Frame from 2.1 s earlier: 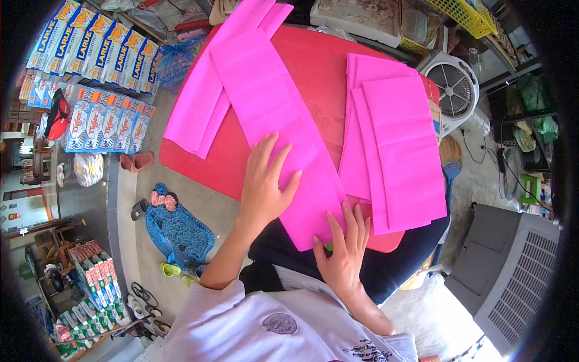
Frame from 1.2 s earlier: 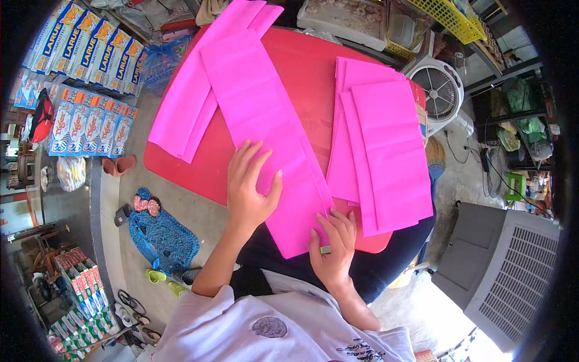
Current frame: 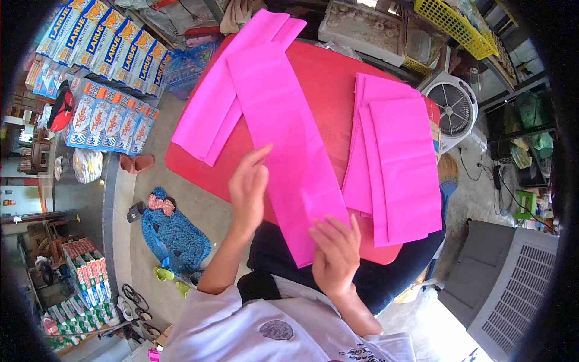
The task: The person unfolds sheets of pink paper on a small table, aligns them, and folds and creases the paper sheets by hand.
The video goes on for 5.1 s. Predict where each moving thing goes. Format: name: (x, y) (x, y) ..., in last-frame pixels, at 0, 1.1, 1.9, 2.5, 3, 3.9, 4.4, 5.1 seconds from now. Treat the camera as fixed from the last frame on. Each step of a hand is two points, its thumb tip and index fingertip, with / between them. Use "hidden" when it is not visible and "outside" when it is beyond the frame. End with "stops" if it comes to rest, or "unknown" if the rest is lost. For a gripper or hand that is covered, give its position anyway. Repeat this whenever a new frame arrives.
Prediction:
large pink paper sheet: (288, 147) (239, 166) (245, 153) (329, 170) (317, 154) (314, 158) stops
left hand: (265, 167)/(268, 150) (186, 140)/(190, 135) (190, 141)/(196, 141) (268, 114)/(281, 120) (255, 76)/(248, 71) (275, 75)/(263, 56) (289, 187)/(270, 177) (285, 188)/(270, 190)
right hand: (320, 244)/(312, 228) (290, 168)/(311, 153) (296, 143)/(304, 129) (386, 181)/(385, 168) (376, 150)/(377, 136) (306, 85)/(316, 62) (311, 195)/(333, 180) (306, 251)/(322, 245)

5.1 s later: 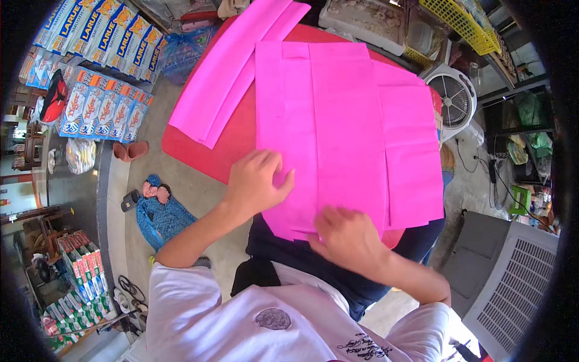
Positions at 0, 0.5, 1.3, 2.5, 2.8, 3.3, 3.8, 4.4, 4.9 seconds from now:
large pink paper sheet: (318, 138) (319, 145) (337, 169) (352, 156) (352, 155) (350, 161) stops
left hand: (290, 170)/(274, 172) (286, 242)/(282, 243) (290, 211)/(275, 192) (289, 207)/(282, 206) (290, 204)/(282, 201) (289, 201)/(281, 176) stops
right hand: (312, 236)/(328, 229) (329, 257)/(322, 254) (425, 274)/(424, 266) (376, 242)/(383, 229) (339, 256)/(338, 243) (333, 275)/(335, 268) (298, 256)/(304, 236) (288, 265)/(290, 250) (291, 268)/(291, 254)

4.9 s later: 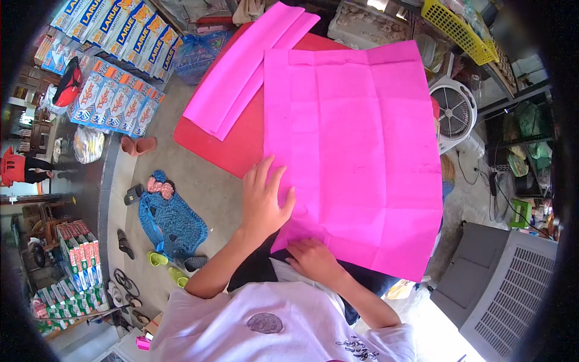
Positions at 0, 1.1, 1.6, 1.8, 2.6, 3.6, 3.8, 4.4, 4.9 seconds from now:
large pink paper sheet: (353, 158) (345, 140) (336, 132) (334, 129) (337, 131) (363, 155) (364, 157) (357, 163) (357, 171)
left hand: (291, 188)/(284, 167) (318, 161)/(308, 125) (315, 164)/(311, 130) (315, 167)/(313, 135) (327, 175)/(317, 128) (374, 117)/(375, 87) stops
right hand: (290, 262)/(290, 248) (303, 83)/(309, 63) (292, 61)/(288, 51) (280, 58)/(279, 52) (351, 61)/(360, 40) (400, 270)/(400, 269) (389, 268)/(390, 266) (361, 271)/(361, 272) (372, 277)/(364, 280)

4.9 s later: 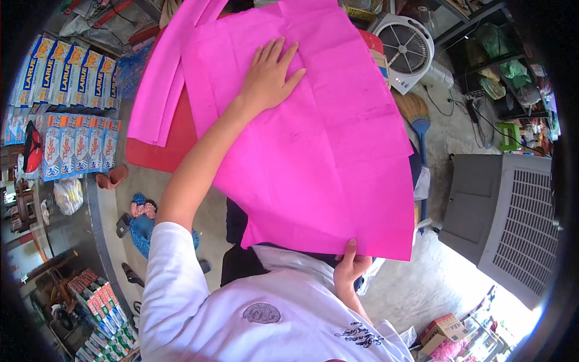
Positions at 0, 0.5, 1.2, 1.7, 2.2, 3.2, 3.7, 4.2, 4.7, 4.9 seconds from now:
large pink paper sheet: (299, 131) (310, 119) (304, 117) (297, 127) (294, 132) (291, 137) (290, 147) (296, 152) (287, 153) (270, 157)
left hand: (302, 71)/(295, 42) (255, 10)/(246, 0) (244, 15)/(241, 1) (240, 18)/(241, 18) outside (279, 204)/(283, 198) (302, 242)/(309, 224) (322, 245)/(322, 221) (293, 244)/(294, 225) (267, 248)/(263, 225)
right hand: (355, 239)/(347, 245) (403, 220)/(395, 222) (398, 219)/(398, 214) (398, 228)/(399, 219) (404, 220)/(405, 211) (390, 239)/(396, 217) (401, 238)/(400, 215) (415, 226)/(408, 210) (387, 236)/(413, 199) (381, 224)/(384, 207)

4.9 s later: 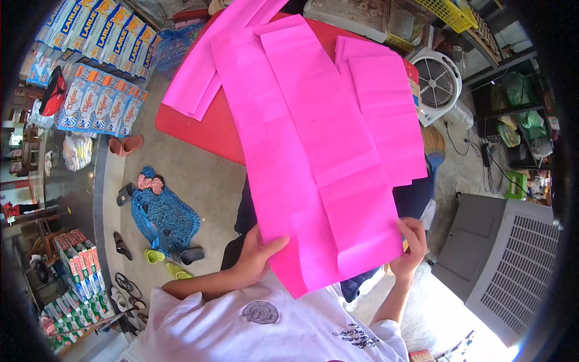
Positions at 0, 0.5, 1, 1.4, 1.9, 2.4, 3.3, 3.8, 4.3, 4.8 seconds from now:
large pink paper sheet: (306, 152) (302, 152) (307, 151) (304, 141) (317, 102) (327, 107) (319, 96) (300, 121) (310, 147) (332, 149)
left hand: (286, 238)/(284, 216) (268, 247)/(262, 225) (253, 179)/(264, 174) (267, 163)/(269, 157) (223, 124)/(223, 110) (196, 72)/(210, 45) (184, 63)/(200, 48) (156, 130)/(151, 130) (185, 135)/(189, 131) (177, 127)/(183, 134)
right hand: (393, 236)/(398, 219) (386, 241)/(387, 227) (426, 217)/(408, 198) (390, 213)/(392, 219) (431, 144)/(442, 131) (329, 273)/(313, 260) (387, 220)/(384, 207) (445, 209)/(437, 204) (457, 192)/(450, 182) (460, 178)/(458, 170)

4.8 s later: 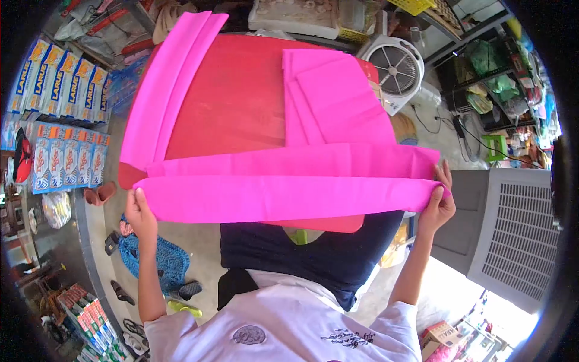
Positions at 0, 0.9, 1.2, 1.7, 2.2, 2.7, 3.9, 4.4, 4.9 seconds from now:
large pink paper sheet: (294, 188) (267, 169) (253, 172) (247, 175) (244, 183) (246, 184) (249, 160) (232, 152) (225, 150)
left hand: (139, 188)/(147, 193) (137, 190)/(141, 191) (137, 187)/(143, 189) (140, 182)/(140, 188) (131, 180)/(133, 186) (136, 177)/(134, 183) (116, 163)/(109, 171) (121, 143)/(115, 142) (215, 201)/(203, 159)
right hand: (437, 181)/(433, 172) (416, 137)/(411, 139) (414, 146)/(408, 153) (412, 147)/(407, 147) (401, 149)/(398, 156) (399, 152)/(398, 163) (413, 133)/(408, 136) (389, 131)/(392, 134) (209, 221)/(209, 176)

